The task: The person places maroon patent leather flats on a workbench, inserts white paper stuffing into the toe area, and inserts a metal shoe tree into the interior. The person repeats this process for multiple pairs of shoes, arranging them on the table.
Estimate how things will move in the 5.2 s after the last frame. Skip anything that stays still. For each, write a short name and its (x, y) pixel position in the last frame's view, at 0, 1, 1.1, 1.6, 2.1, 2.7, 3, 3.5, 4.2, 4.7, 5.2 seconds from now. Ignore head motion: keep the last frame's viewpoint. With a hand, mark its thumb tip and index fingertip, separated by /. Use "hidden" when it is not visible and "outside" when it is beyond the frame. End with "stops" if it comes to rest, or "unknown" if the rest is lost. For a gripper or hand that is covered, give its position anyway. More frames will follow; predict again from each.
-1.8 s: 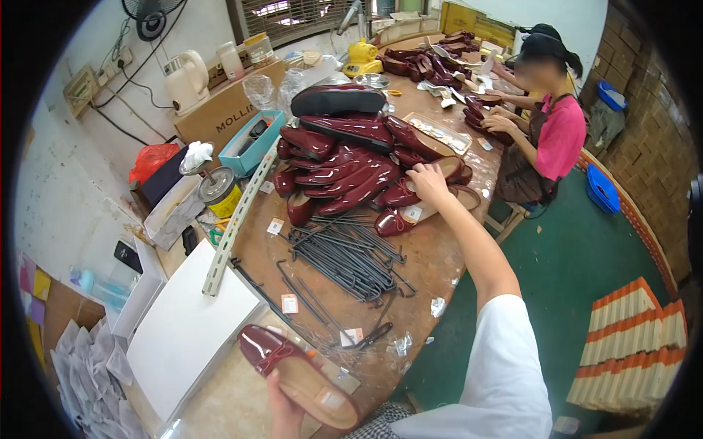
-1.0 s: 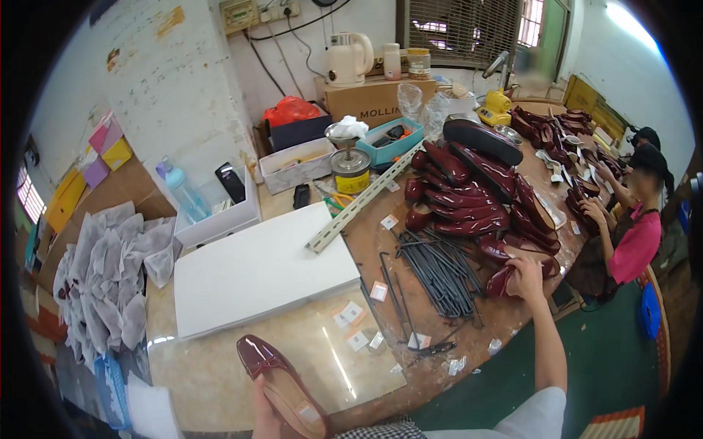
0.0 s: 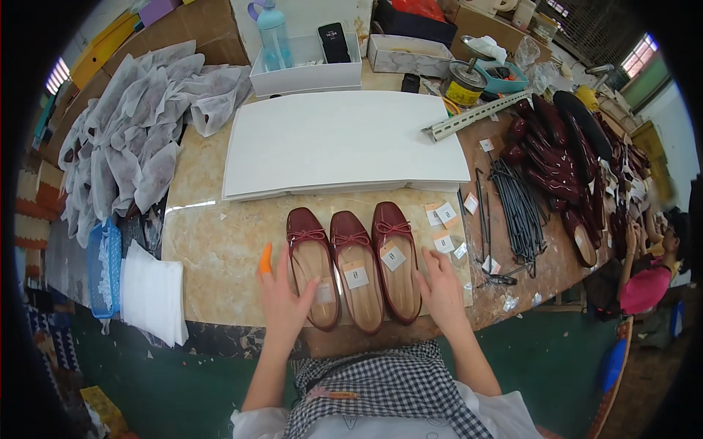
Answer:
maroon patent flat shoe: (356, 270) (356, 270) (356, 270) (356, 270) (356, 270) (356, 270) (356, 270) (347, 257) (356, 265) stops
maroon patent flat shoe: (397, 261) (397, 261) (397, 261) (395, 254) (400, 246) stops
white stuffing paper: hidden (427, 346) (416, 323) (393, 252) (396, 233) stops
white stuffing paper: hidden hidden hidden hidden hidden (419, 249) (361, 292) (344, 252) (349, 246) stops
white stuffing paper: hidden hidden hidden hidden hidden hidden hidden hidden (331, 141) (385, 279) (318, 246)
left hand: (313, 280)/(284, 245) (411, 315)/(411, 304) (394, 311)/(393, 301) (425, 321)/(410, 290) (418, 283)/(401, 258) (424, 333)/(427, 323) (355, 267)/(354, 245) (394, 329)/(372, 293) (335, 144)/(317, 118) (384, 295)/(386, 284) (349, 297)/(331, 270)
right hand: (419, 275)/(423, 249) (420, 301)/(406, 276) (422, 319)/(404, 284) (399, 265)/(397, 247) (399, 239)/(407, 210) (419, 274)/(408, 255) (374, 305)/(370, 253) (356, 261)/(349, 245) (385, 256)/(381, 233) (387, 272)/(376, 262) (336, 265)/(318, 236)

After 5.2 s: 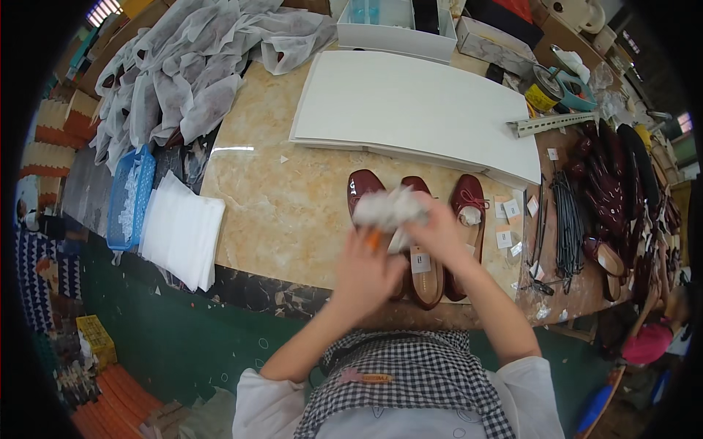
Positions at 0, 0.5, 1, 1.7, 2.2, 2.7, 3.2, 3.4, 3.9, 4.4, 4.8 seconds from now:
maroon patent flat shoe: (368, 214) (371, 228) (363, 227) (376, 199) (366, 220) (306, 220) stops
maroon patent flat shoe: (423, 247) (423, 247) (423, 247) (423, 247) (423, 247) (416, 241) (398, 207) (395, 202) (394, 213) (343, 222) (343, 222)
maroon patent flat shoe: (466, 233) (466, 233) (466, 233) (466, 233) (466, 233) (466, 233) (466, 233) (466, 233) (466, 233) (468, 236) (452, 236)
white stuffing paper: (469, 216) (469, 216) (469, 216) (469, 216) (469, 216) (469, 216) (469, 216) (469, 216) (469, 216) (466, 215) (452, 209)
white stuffing paper: (418, 217) (418, 217) (418, 217) (418, 217) (418, 217) (414, 218) (403, 178) (400, 174) (407, 180) hidden hidden
white stuffing paper: (390, 211) (368, 208) (362, 206) (378, 171) (365, 188) hidden hidden hidden hidden hidden hidden
dark metal shoe tree rod: hidden hidden (539, 234) (401, 200) (373, 218) (302, 224) stops
dark metal shoe tree rod: hidden hidden hidden hidden hidden (560, 240) (497, 214) (406, 213) (392, 210) (340, 223) (340, 223)
dark metal shoe tree rod: hidden hidden hidden hidden hidden hidden hidden hidden hidden (538, 220) (555, 236)
left hand: (411, 270)/(397, 238) (412, 295)/(394, 257) (347, 246)/(346, 224) (341, 218)/(371, 203) (335, 237)/(362, 230) (388, 249)/(379, 224) (354, 219)/(392, 220) (358, 219)/(382, 207) (366, 247)/(387, 223) (437, 246)/(432, 217) (408, 235)/(441, 247)
right hand: (404, 234)/(391, 201) (369, 207)/(374, 172) (535, 245)/(539, 250) (427, 241)/(417, 221) (396, 255)/(394, 235) (566, 224)/(559, 215) (496, 234)/(500, 221) (438, 255)/(433, 230) (417, 244)/(420, 223) (537, 229)/(542, 230) (558, 229)/(563, 227)

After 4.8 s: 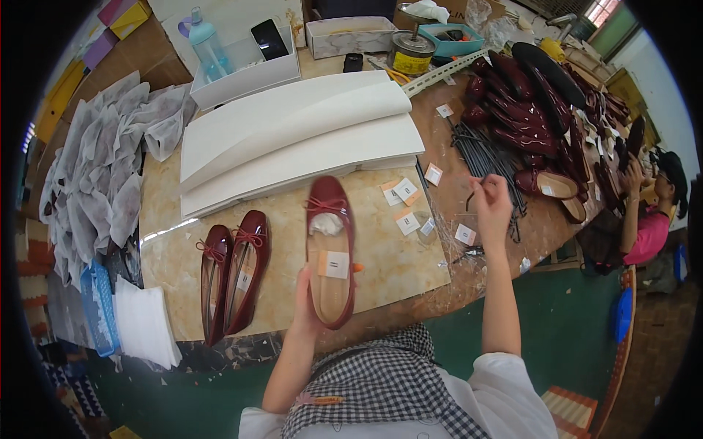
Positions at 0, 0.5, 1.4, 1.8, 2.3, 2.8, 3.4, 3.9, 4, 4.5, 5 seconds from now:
maroon patent flat shoe: (215, 283) (215, 283) (215, 283) (207, 270) (188, 256) (141, 188) (125, 248) stops
maroon patent flat shoe: (246, 272) (246, 272) (246, 272) (242, 257) (213, 260) (158, 189) (136, 230) stops
maroon patent flat shoe: (331, 251) (278, 237) (308, 259) (269, 275) (243, 274) (171, 202) (160, 211) (152, 218) stops
maroon patent flat shoe: hidden hidden hidden hidden (571, 156) (567, 166) (391, 268) (268, 292) (268, 291) (266, 270) (266, 270)
maroon patent flat shoe: hidden hidden hidden hidden (559, 187) (556, 195) (418, 299) (306, 274) (296, 266) (290, 244) (290, 244)
maroon patent flat shoe: hidden hidden hidden hidden (584, 203) (584, 203) (584, 203) (563, 221) (559, 225) (358, 240) (354, 233)
white stuffing paper: (326, 224) (271, 213) hidden hidden hidden hidden hidden hidden hidden hidden hidden
white stuffing paper: hidden hidden hidden hidden hidden hidden hidden hidden hidden (281, 131) (371, 305)
dark metal shoe tree rod: (473, 193) (309, 248) (315, 262) hidden hidden hidden hidden hidden hidden hidden hidden
left hand: (301, 263)/(344, 259) (255, 265)/(269, 244) (317, 285)/(299, 266) (247, 284)/(239, 278) (209, 290)/(204, 281) (152, 181)/(148, 173) (351, 320)/(343, 280) (297, 279)/(284, 276) (296, 276)/(283, 271) (283, 135)/(269, 113) (371, 309)/(368, 296)
right hand: (474, 185)/(479, 180) (345, 287)/(332, 263) (335, 276)/(325, 248) (377, 270)/(370, 254) (470, 245)/(467, 232) (552, 159)/(546, 164) (383, 301)/(381, 292) (558, 209)/(569, 208) (555, 207)/(561, 206) (375, 300)/(371, 286) (370, 294)/(355, 280)

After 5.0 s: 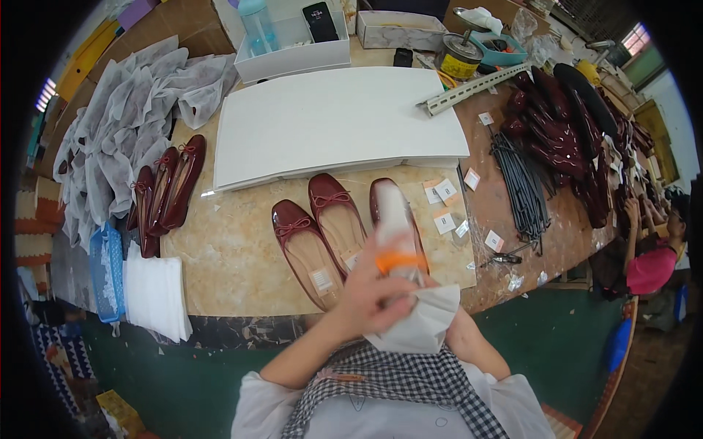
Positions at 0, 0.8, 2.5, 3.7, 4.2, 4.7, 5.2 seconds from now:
white stuffing paper: (412, 296) (387, 231) (394, 222) stops
white stuffing paper: hidden hidden hidden (383, 303) (311, 263) (291, 233) (285, 238)
left hand: (410, 300)/(410, 287) (426, 302)/(401, 265) (391, 284)/(375, 267) (356, 266)/(357, 256) (359, 294)/(341, 276) (356, 300)/(338, 282) (287, 271)/(276, 251)
right hand: (406, 286)/(391, 271) (390, 248)/(384, 216) (336, 226)/(328, 210) (373, 261)/(357, 234) (322, 253)/(309, 245) (297, 225)/(298, 207) (508, 194)/(517, 196)

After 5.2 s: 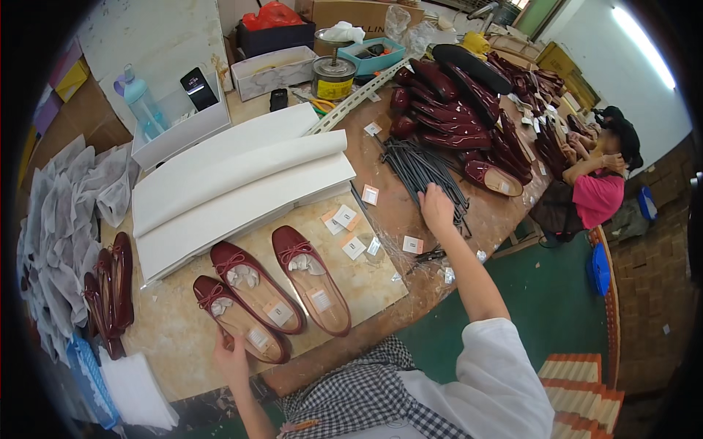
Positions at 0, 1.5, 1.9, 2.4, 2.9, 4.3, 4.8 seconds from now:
maroon patent flat shoe: (241, 320) (225, 298) (234, 314) (194, 342) stops
maroon patent flat shoe: (257, 288) (257, 288) (257, 288) (254, 301) (234, 293) (227, 322) (227, 322)
maroon patent flat shoe: (311, 280) (311, 280) (311, 280) (311, 280) (311, 280) (293, 289) (226, 294)
white stuffing paper: (304, 264) (304, 264) (304, 264) (304, 264) (304, 264) (284, 266) (214, 276)
white stuffing paper: (243, 275) (243, 275) (243, 275) (237, 284) (223, 280) hidden hidden
white stuffing paper: (221, 306) (208, 274) (215, 286) hidden hidden hidden hidden
dark metal shoe tree rod: (421, 184) (238, 290) (236, 312) (191, 348) stops
dark metal shoe tree rod: hidden hidden hidden (422, 222) (265, 284) (227, 330) (227, 330)
dark metal shoe tree rod: hidden hidden hidden hidden hidden (420, 173) (260, 302)
left hand: (233, 337)/(218, 321) (213, 330)/(224, 297) (223, 336)/(240, 318) (244, 318)/(249, 298) (237, 324)/(232, 294) (275, 307)/(303, 293) (230, 320)/(234, 296)
right hand: (418, 193)/(428, 192) (254, 319)/(243, 302) (283, 311)/(266, 292) (436, 239)/(437, 230) (291, 319)/(276, 303) (408, 177)/(405, 171) (294, 322)/(277, 295)

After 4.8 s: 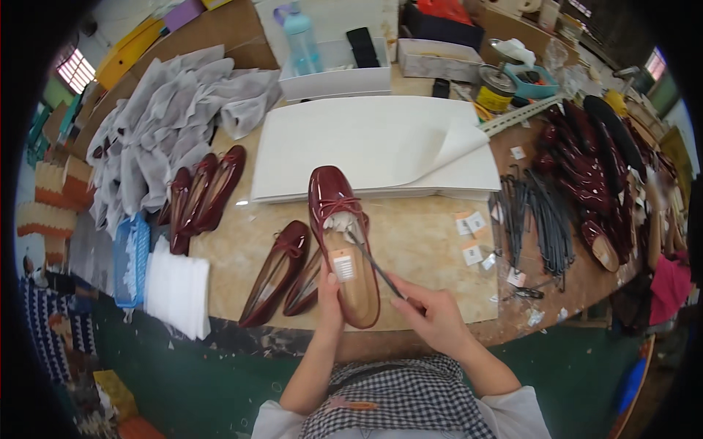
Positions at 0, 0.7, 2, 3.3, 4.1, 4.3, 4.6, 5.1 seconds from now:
maroon patent flat shoe: (275, 273) (275, 273) (275, 273) (179, 167) (220, 151) stops
maroon patent flat shoe: (308, 281) (308, 281) (308, 281) (194, 179) (193, 189) stops
maroon patent flat shoe: (344, 246) (334, 249) (346, 251) (213, 194) (222, 190) stops
white stuffing paper: (339, 224) (332, 229) (349, 236) hidden hidden hidden hidden hidden
stack of maroon patent flats: (582, 179) (582, 179) (582, 179) (582, 179) (573, 176) (571, 178) (576, 198) (517, 190)
left hand: (330, 271)/(340, 250) (301, 268)/(331, 253) (341, 285)/(347, 252) (183, 173)/(179, 154) (342, 230)/(352, 198) (341, 241)/(350, 209) (352, 258)/(362, 228) (456, 267)/(448, 229)
right hand: (399, 299)/(394, 267) (455, 286)/(440, 255) (391, 291)/(382, 263) (536, 271)/(534, 260) (581, 192)/(592, 172) (572, 197)/(580, 181) (564, 228)/(573, 219) (498, 263)/(518, 264)

